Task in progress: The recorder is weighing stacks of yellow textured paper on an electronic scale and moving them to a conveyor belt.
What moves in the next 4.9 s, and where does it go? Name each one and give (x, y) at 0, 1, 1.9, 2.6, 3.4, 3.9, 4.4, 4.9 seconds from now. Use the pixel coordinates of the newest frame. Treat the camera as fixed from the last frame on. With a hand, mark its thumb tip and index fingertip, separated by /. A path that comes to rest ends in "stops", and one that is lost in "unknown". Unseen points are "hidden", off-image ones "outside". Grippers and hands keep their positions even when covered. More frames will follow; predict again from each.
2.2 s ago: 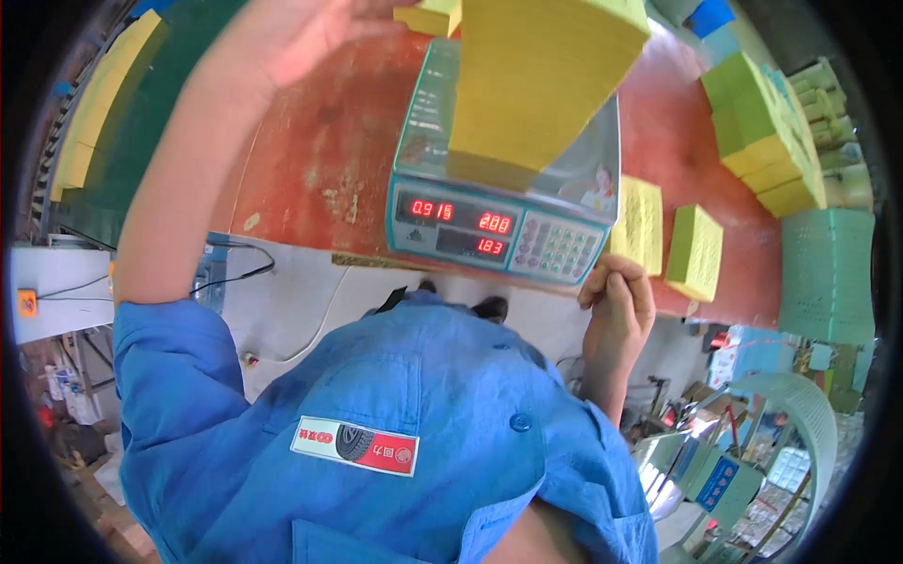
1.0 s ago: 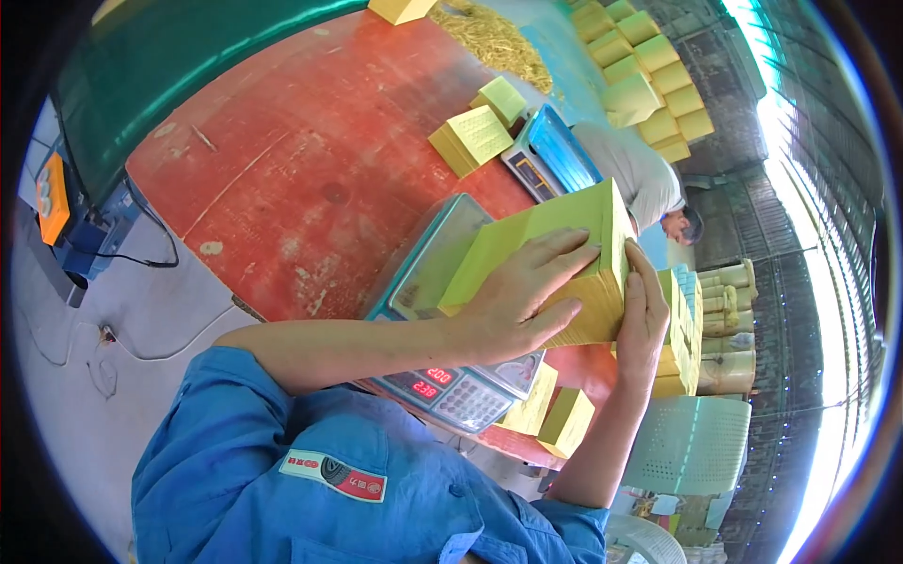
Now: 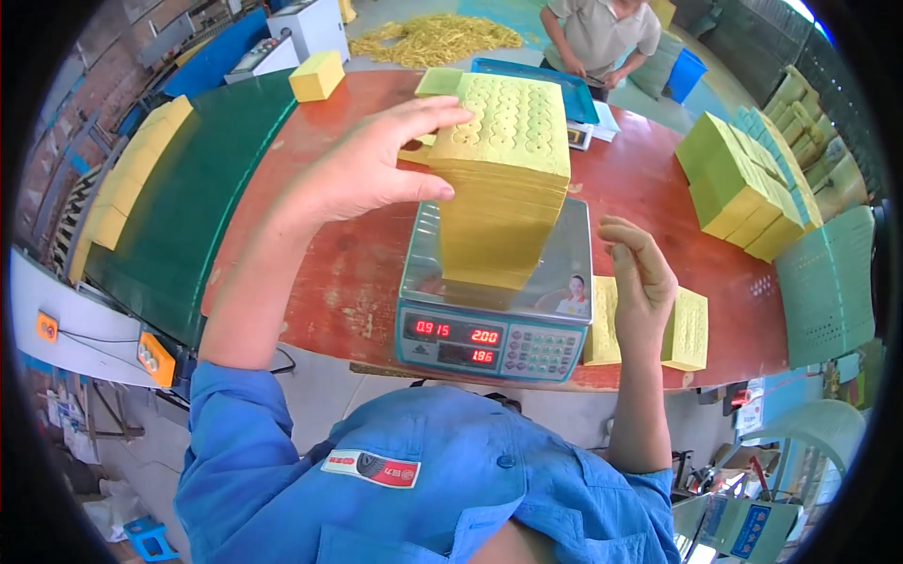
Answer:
thin bundle of yellow paper: hidden hidden (664, 150) (700, 330) hidden hidden hidden hidden
short stack of yellow paper: (418, 149) (418, 149) (418, 149) (418, 149) (418, 149) (418, 149) (447, 138) (437, 130)
left hand: (443, 187)/(468, 114) (424, 151)/(468, 124) (579, 130)/(609, 112) (661, 371)/(670, 340) (337, 268)/(361, 253) (381, 150)/(386, 156) (430, 160)/(427, 153) (429, 159)/(428, 131)
right hand: (618, 247)/(608, 233) (603, 266)/(592, 257) (725, 220)/(664, 189) (715, 341)/(715, 316) (541, 405)/(533, 401) (515, 397)/(507, 399) (526, 405)/(517, 411) (525, 411)/(522, 414)

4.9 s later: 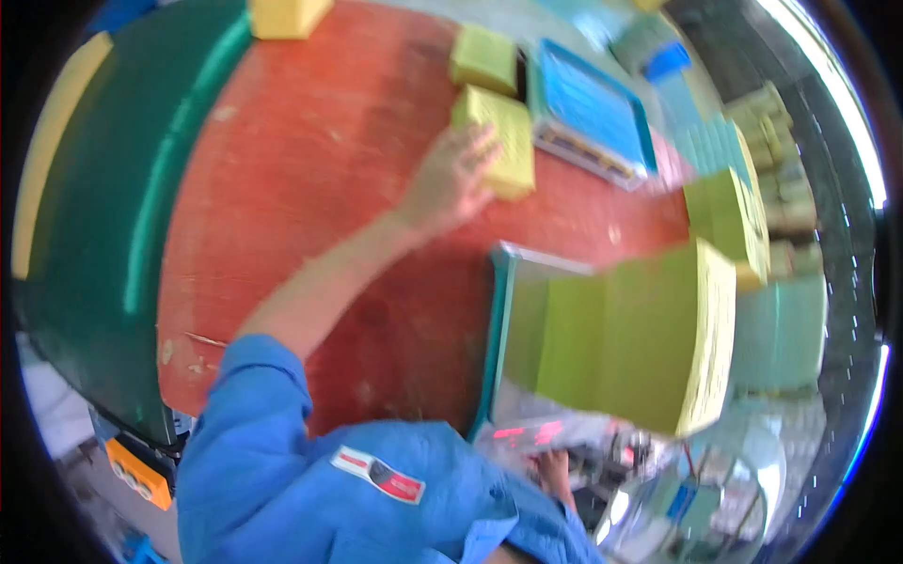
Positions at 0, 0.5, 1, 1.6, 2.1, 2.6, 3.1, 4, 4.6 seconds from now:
thin bundle of yellow paper: hidden hidden hidden (490, 43) (490, 43) (484, 55) (477, 56) (412, 429) (651, 491)
left hand: (484, 187)/(495, 149) (497, 171)/(492, 165) (480, 70)/(482, 65) (481, 72)/(483, 67) (479, 63)/(476, 61) (433, 75)/(436, 69) (442, 52)/(438, 63) (364, 469)/(368, 469) (574, 545)/(565, 532)
right hand: (539, 442)/(533, 440) (540, 443)/(529, 444) (534, 451)/(524, 452) (535, 462)/(526, 464) (534, 462)/(524, 464) (532, 450)/(522, 453) (533, 446)/(525, 442) (531, 468)/(511, 453) (666, 496)/(674, 471)

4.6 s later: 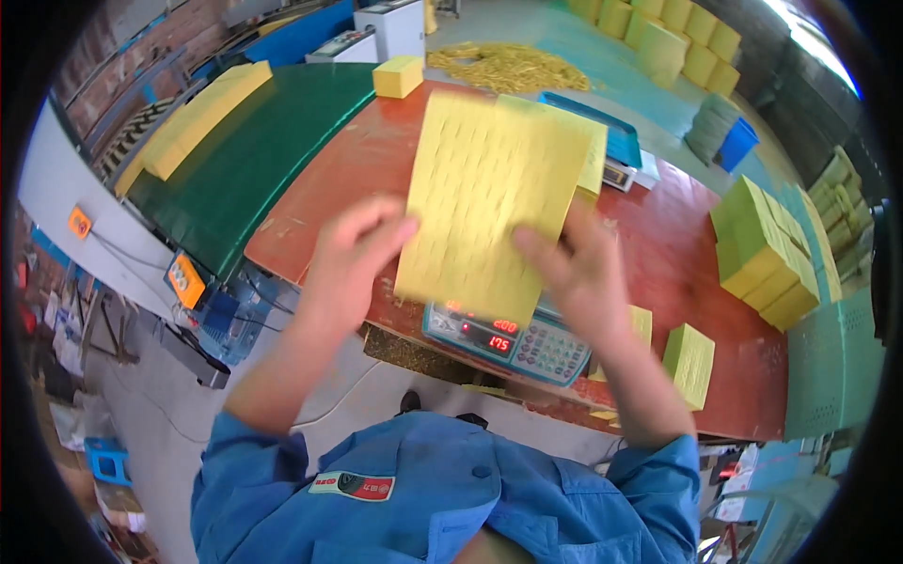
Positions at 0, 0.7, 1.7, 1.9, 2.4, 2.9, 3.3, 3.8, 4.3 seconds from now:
tall stack of yellow paper: (591, 155) (591, 155) (591, 155) (591, 155) (591, 155) (591, 155) (560, 183) (599, 221) (719, 238)
thin bundle of yellow paper: (490, 207) (563, 135) (558, 136) (558, 136) hidden hidden hidden hidden hidden
left hand: (409, 228)/(413, 234) (528, 121)/(518, 133) (478, 116)/(477, 133) (369, 156)/(374, 164) (335, 222)/(341, 228) (372, 182)/(386, 198) (544, 105)/(545, 128) (534, 165)/(530, 192) (617, 158)/(612, 183)
right hand: (522, 234)/(522, 205) (596, 133)/(611, 121) (624, 171)/(632, 158) (652, 269)/(652, 255) (637, 342)/(634, 330) (623, 328)/(618, 319) (585, 179)/(567, 183) (549, 336)/(533, 325) (639, 313)/(624, 303)

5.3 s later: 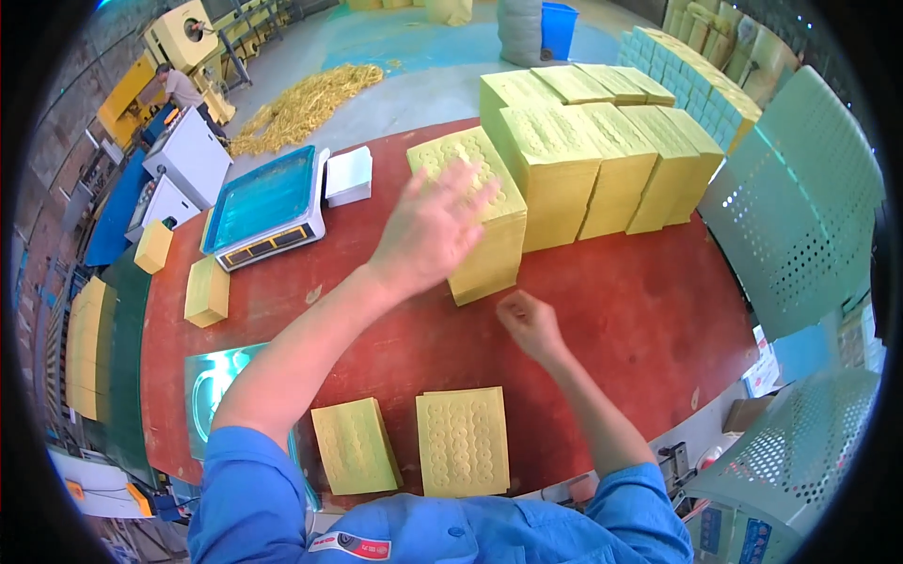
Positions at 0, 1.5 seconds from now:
tall stack of yellow paper: (480, 226) (455, 124)
left hand: (471, 232)/(469, 165) (498, 177)/(508, 124)
right hand: (503, 308)/(505, 302) (468, 212)/(473, 200)

